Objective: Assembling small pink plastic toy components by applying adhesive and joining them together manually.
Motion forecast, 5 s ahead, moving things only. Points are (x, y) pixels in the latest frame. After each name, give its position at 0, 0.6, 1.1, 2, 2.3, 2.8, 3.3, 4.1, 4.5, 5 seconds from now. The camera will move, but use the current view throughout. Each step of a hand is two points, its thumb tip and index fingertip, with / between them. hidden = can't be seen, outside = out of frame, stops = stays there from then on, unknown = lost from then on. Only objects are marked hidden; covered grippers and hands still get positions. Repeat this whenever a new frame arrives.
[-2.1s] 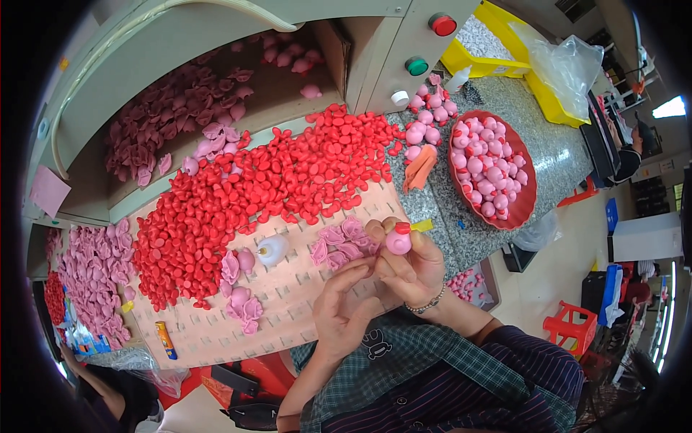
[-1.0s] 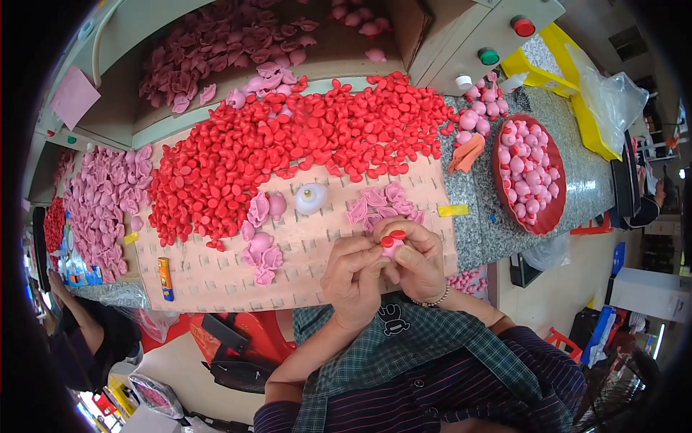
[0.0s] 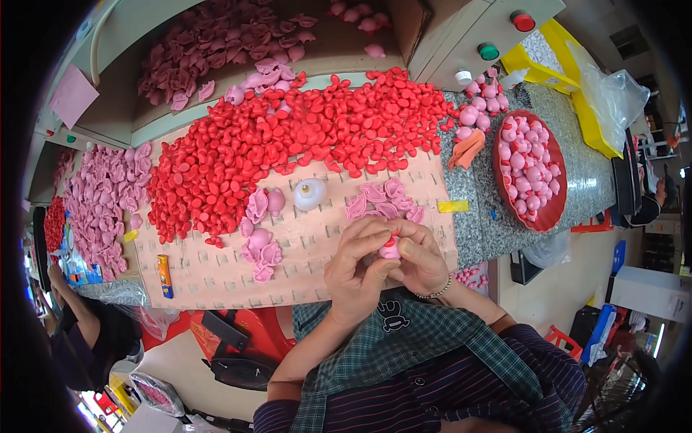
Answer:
pink toy figure with red feet: (390, 248) (388, 247) (391, 239) (380, 232) (378, 232) (375, 231) (374, 236) (381, 240) (385, 241) (393, 253)
left hand: (398, 258)/(384, 234) (393, 258)/(383, 235) (394, 251)/(369, 208) (385, 250)/(376, 241) (380, 248)/(369, 242) (380, 248)/(369, 243) (377, 250)/(358, 235) (368, 257)/(364, 234) (371, 257)/(368, 238) (406, 275)/(380, 222)
right hand: (408, 242)/(378, 229) (405, 242)/(376, 230) (412, 235)/(381, 236) (392, 228)/(373, 228) (387, 231)/(372, 223) (388, 235)/(372, 223) (390, 231)/(365, 225) (380, 257)/(379, 223) (381, 255)/(383, 226) (387, 263)/(390, 239)

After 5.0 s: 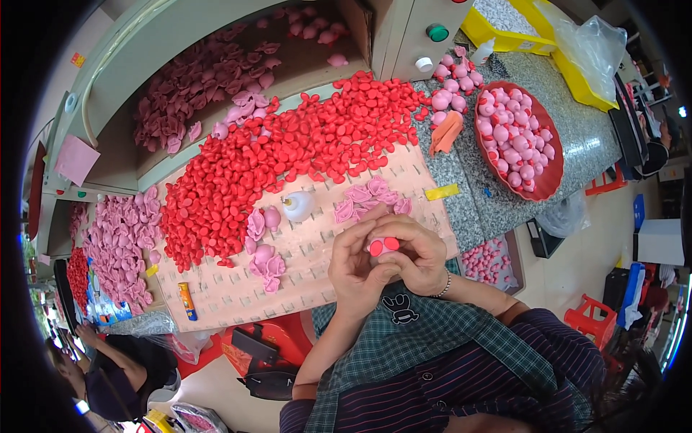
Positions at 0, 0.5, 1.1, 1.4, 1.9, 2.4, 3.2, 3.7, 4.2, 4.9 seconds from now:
pink toy figure with red feet: (383, 247) (380, 252) (379, 236) (377, 234) (379, 234) (380, 237) (386, 244) (384, 242) (392, 244) (393, 257)
left hand: (398, 266)/(365, 220) (389, 273)/(372, 232) (367, 244)/(361, 227) (365, 246)/(362, 227) (388, 249)/(365, 222) (389, 246)/(382, 239) (388, 262)/(359, 235) (385, 261)/(360, 217) (406, 268)/(382, 221) (392, 264)/(388, 228)
right hand: (381, 258)/(378, 234) (380, 259)/(376, 239) (379, 247)/(379, 218) (379, 246)/(379, 215) (387, 244)/(382, 217) (391, 244)/(386, 224) (399, 249)/(392, 217) (387, 257)/(380, 231) (390, 257)/(389, 234) (389, 263)/(395, 248)

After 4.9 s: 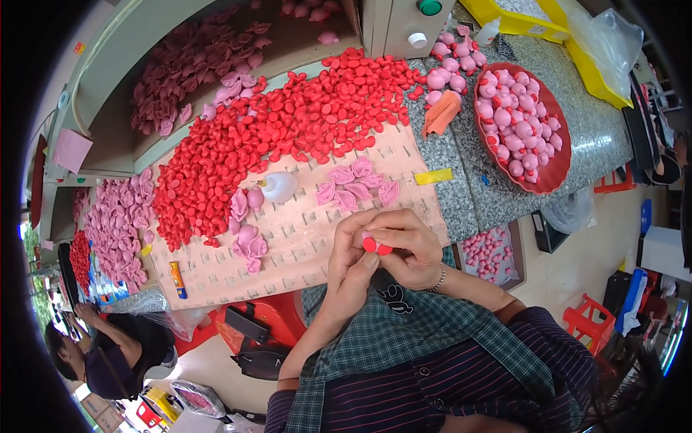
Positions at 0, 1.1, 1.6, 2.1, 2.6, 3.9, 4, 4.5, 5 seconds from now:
pink toy figure with red feet: (375, 244) (376, 238) (376, 235) (364, 240) (362, 246) (356, 244) stops
left hand: (373, 251)/(372, 212) (378, 245)/(371, 208) (378, 241)/(370, 206) (364, 246)/(360, 214) (362, 251)/(350, 230) (360, 250)/(350, 230) (358, 250)/(349, 231) stops

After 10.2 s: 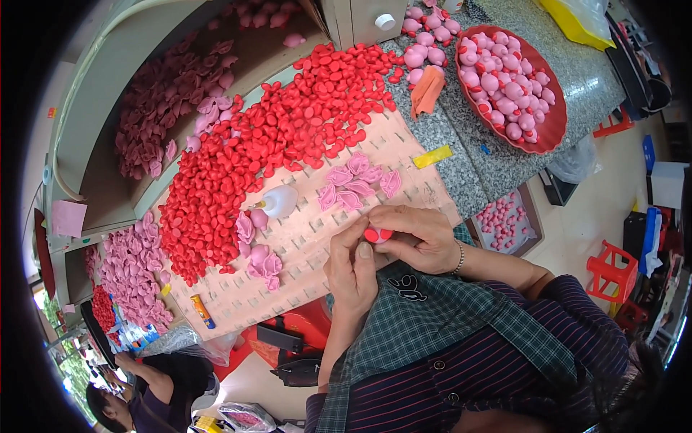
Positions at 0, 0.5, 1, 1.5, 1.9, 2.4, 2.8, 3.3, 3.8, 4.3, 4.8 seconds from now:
left hand: (361, 243)/(359, 222) (376, 243)/(361, 224) (377, 243)/(362, 225) (377, 243)/(362, 229) (378, 246)/(363, 230) (375, 248)/(362, 232) (376, 251)/(359, 235) (378, 249)/(357, 223) stops
right hand: (380, 243)/(375, 222) (384, 243)/(375, 229) (382, 244)/(375, 230) (383, 245)/(376, 233) stops

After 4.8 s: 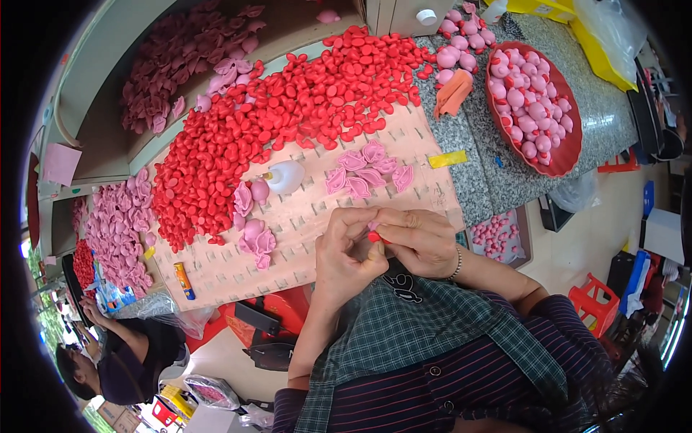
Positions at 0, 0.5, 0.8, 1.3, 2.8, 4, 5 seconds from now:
pink toy figure with red feet: (374, 233) (384, 225) (386, 224) (388, 222) (372, 225) (377, 224) (387, 219)
left hand: (382, 240)/(369, 212) (382, 238)/(375, 203) (374, 233)/(373, 202) (368, 230)/(373, 204) (374, 235)/(370, 211) (382, 236)/(373, 211) (384, 236)/(366, 207)
right hand: (386, 237)/(381, 228) (385, 235)/(383, 216) (384, 237)/(385, 214) (386, 237)/(386, 212) (395, 230)/(390, 223) (397, 226)/(392, 219) (403, 228)/(389, 199)

